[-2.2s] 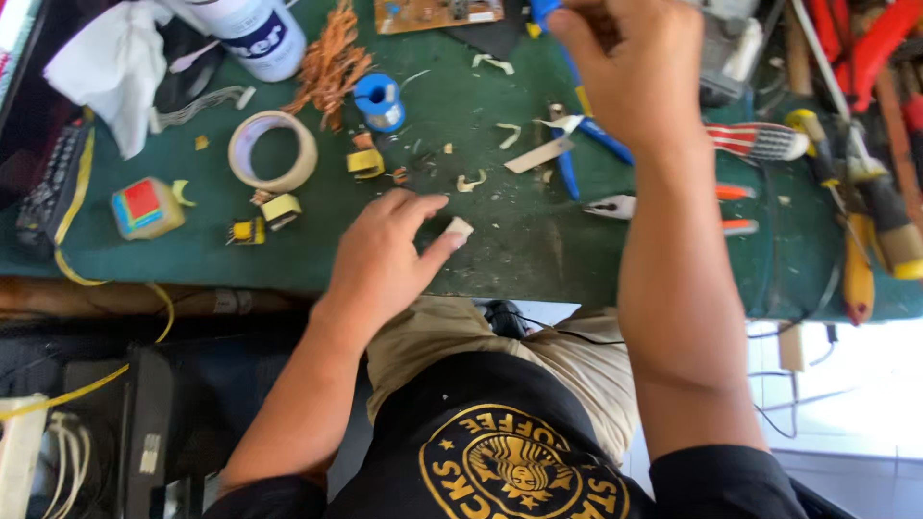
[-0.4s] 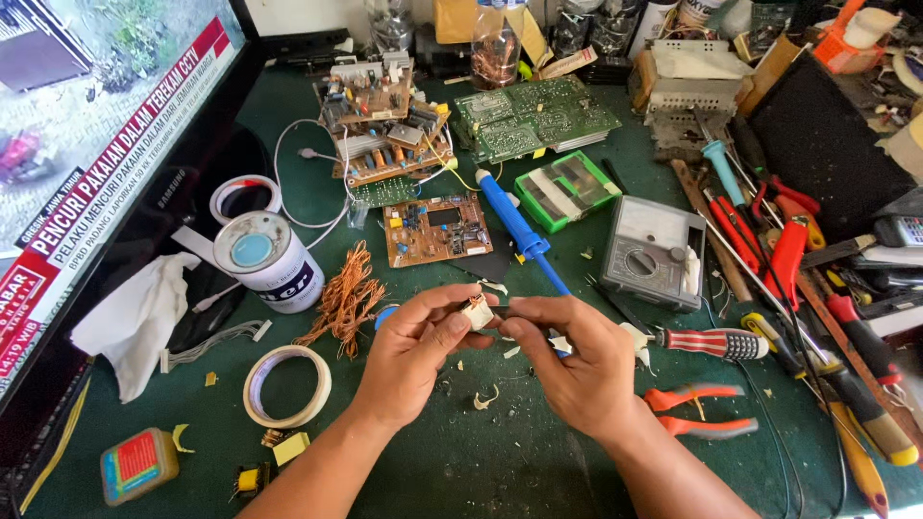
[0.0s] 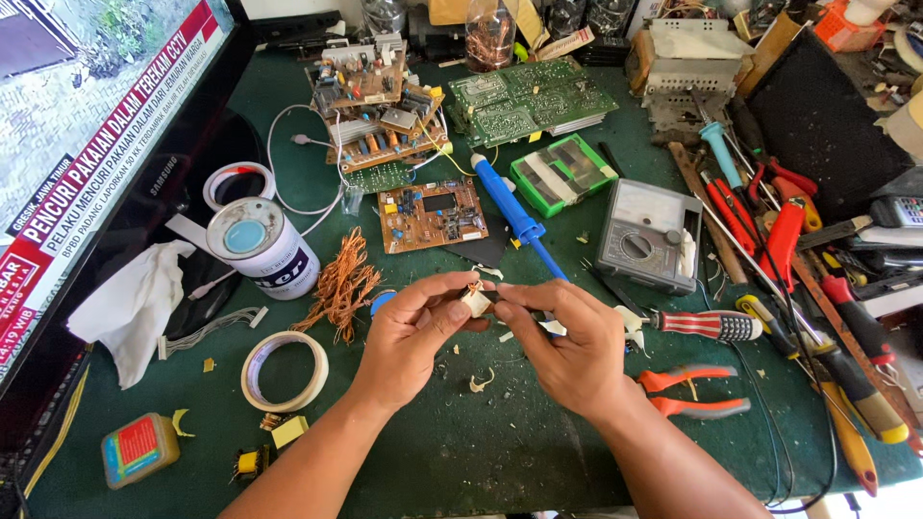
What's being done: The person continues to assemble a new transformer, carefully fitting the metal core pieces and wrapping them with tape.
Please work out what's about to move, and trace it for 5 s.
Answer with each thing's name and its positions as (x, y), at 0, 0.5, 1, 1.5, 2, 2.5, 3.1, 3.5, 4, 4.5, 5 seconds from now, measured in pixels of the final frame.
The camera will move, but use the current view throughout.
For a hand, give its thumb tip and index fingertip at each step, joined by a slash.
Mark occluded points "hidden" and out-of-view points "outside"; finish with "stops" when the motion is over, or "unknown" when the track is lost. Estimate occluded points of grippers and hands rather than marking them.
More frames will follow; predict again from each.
thin metal cutter blade: (505, 298) (492, 306) (513, 286) (527, 283) (515, 289) (516, 295) (517, 304) (501, 338) (519, 313) stops
left hand: (463, 314)/(472, 279) (466, 316)/(463, 281) (467, 314)/(463, 282) (480, 330)/(479, 289) (483, 332)/(479, 295) (464, 311)/(467, 278) (477, 322)/(484, 290) (471, 318)/(470, 278) (470, 328)/(470, 289) (468, 328)/(469, 289) (484, 337)/(483, 305)
right hand: (503, 310)/(504, 303) (500, 320)/(500, 321) (526, 302)/(515, 285) (508, 302)/(508, 289) (491, 315)/(495, 305) (492, 327)/(494, 303) (496, 319)/(493, 329) (485, 322)/(485, 327) (490, 329)/(492, 323) (495, 328)/(498, 329) (499, 323)/(499, 325)

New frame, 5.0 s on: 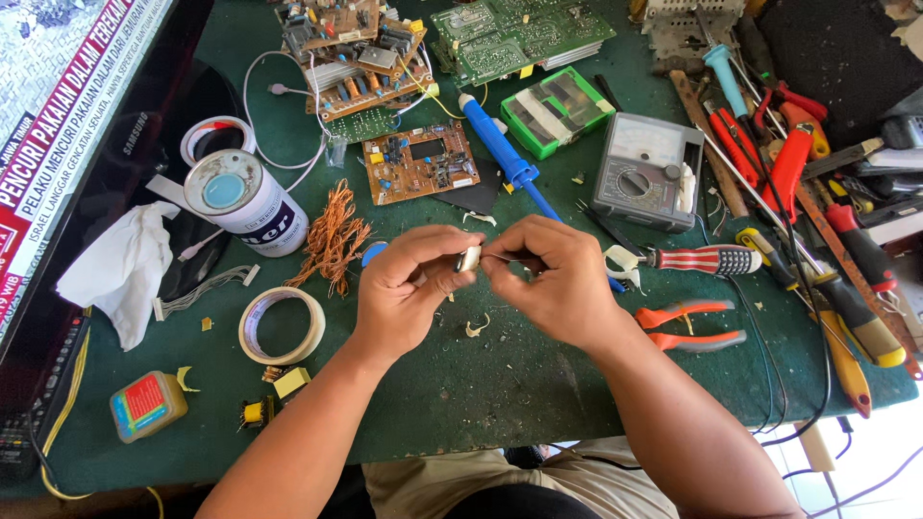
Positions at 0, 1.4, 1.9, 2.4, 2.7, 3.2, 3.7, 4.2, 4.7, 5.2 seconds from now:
small cream-taped transformer: (467, 259) (464, 264) (501, 406) (478, 404) (495, 409) stops
thin metal cutter blade: (512, 257) hidden (548, 391) (524, 383) (532, 343) (528, 405) hidden hidden hidden (521, 407)
left hand: (474, 280)/(471, 247) (457, 270)/(472, 246) (496, 398)/(504, 377) (471, 413)/(473, 399) (489, 420)/(491, 409) (496, 416)/(503, 398) (499, 419)/(503, 398) stops
right hand: (489, 266)/(489, 268) (531, 249)/(526, 230) (555, 397)/(556, 386) (535, 397)/(531, 389) (545, 352)/(544, 348) (546, 410)/(543, 411) (537, 412)/(525, 415) (533, 416)/(509, 413) (544, 410)/(509, 409) (560, 415)/(531, 414)

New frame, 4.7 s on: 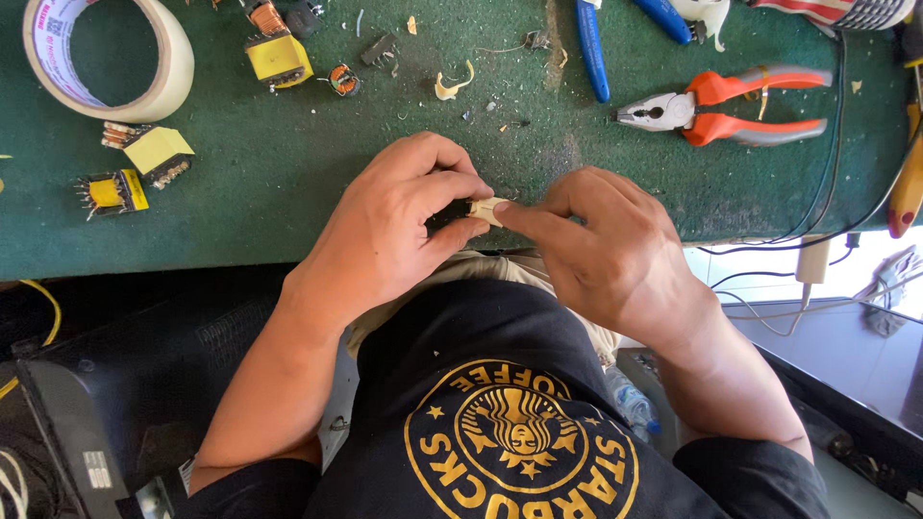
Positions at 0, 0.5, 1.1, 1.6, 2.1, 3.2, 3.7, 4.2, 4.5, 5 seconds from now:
small cream-taped transformer: (485, 211) (486, 211) (487, 214) (482, 216) (483, 214) (490, 213) (489, 214) (490, 215) (498, 220) (476, 192)
thin metal cutter blade: hidden (514, 213) (520, 216) hidden hidden (506, 229) (516, 196) (527, 161) (540, 183) hidden
left hand: (489, 226)/(488, 201) (486, 227)/(488, 201) (489, 233)/(490, 204) (486, 230)/(486, 207) (487, 231)/(482, 207) (484, 231)/(490, 206) (486, 235)/(481, 209) (490, 235)/(495, 202) (495, 236)/(505, 203) (519, 222)/(529, 189)
right hand: (547, 219)/(500, 216) (565, 226)/(528, 222) (546, 232)/(533, 223) (526, 224)/(502, 222) (546, 222)/(501, 221) (503, 253)/(511, 255) (528, 230)/(522, 232) (554, 194)/(549, 182) (524, 229)/(518, 227) (505, 208)/(540, 202)

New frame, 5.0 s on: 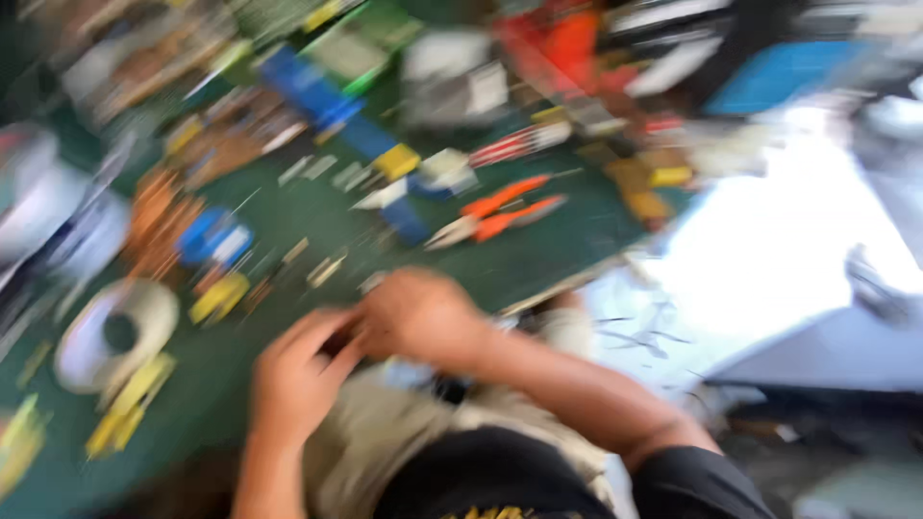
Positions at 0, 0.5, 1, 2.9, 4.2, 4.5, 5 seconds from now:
small cream-taped transformer: (328, 340) (320, 334) (311, 330) (303, 356) (319, 322) (326, 321) (331, 319)
left hand: (363, 345)/(361, 323) (319, 345)/(314, 319) (317, 344)/(302, 318) (335, 350)/(324, 330) (323, 339)/(293, 311) (326, 336)/(304, 319) (345, 338)/(323, 314)
right hand: (357, 342)/(378, 327) (331, 323)/(323, 336) (334, 332)/(331, 315) unknown

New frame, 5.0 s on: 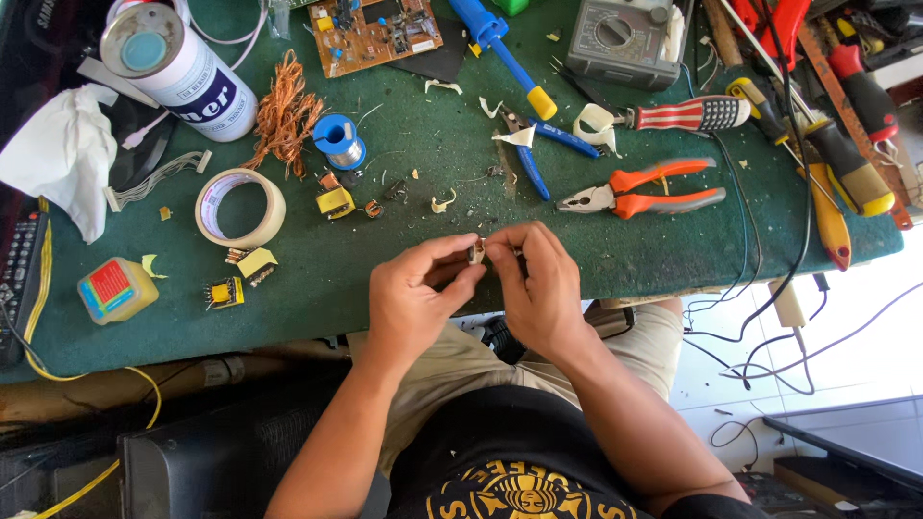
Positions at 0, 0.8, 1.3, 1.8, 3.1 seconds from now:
small cream-taped transformer: (476, 252) (456, 250) (455, 248) (481, 262) (473, 255)
left hand: (480, 277)/(469, 244) (464, 274)/(446, 246) (462, 265)/(440, 254) (482, 282)/(474, 263) (466, 270)/(469, 253)
right hand: (496, 248)/(493, 249) (468, 273)/(475, 250) (504, 242)/(494, 250) (528, 224)/(513, 237) (491, 249)/(493, 249)

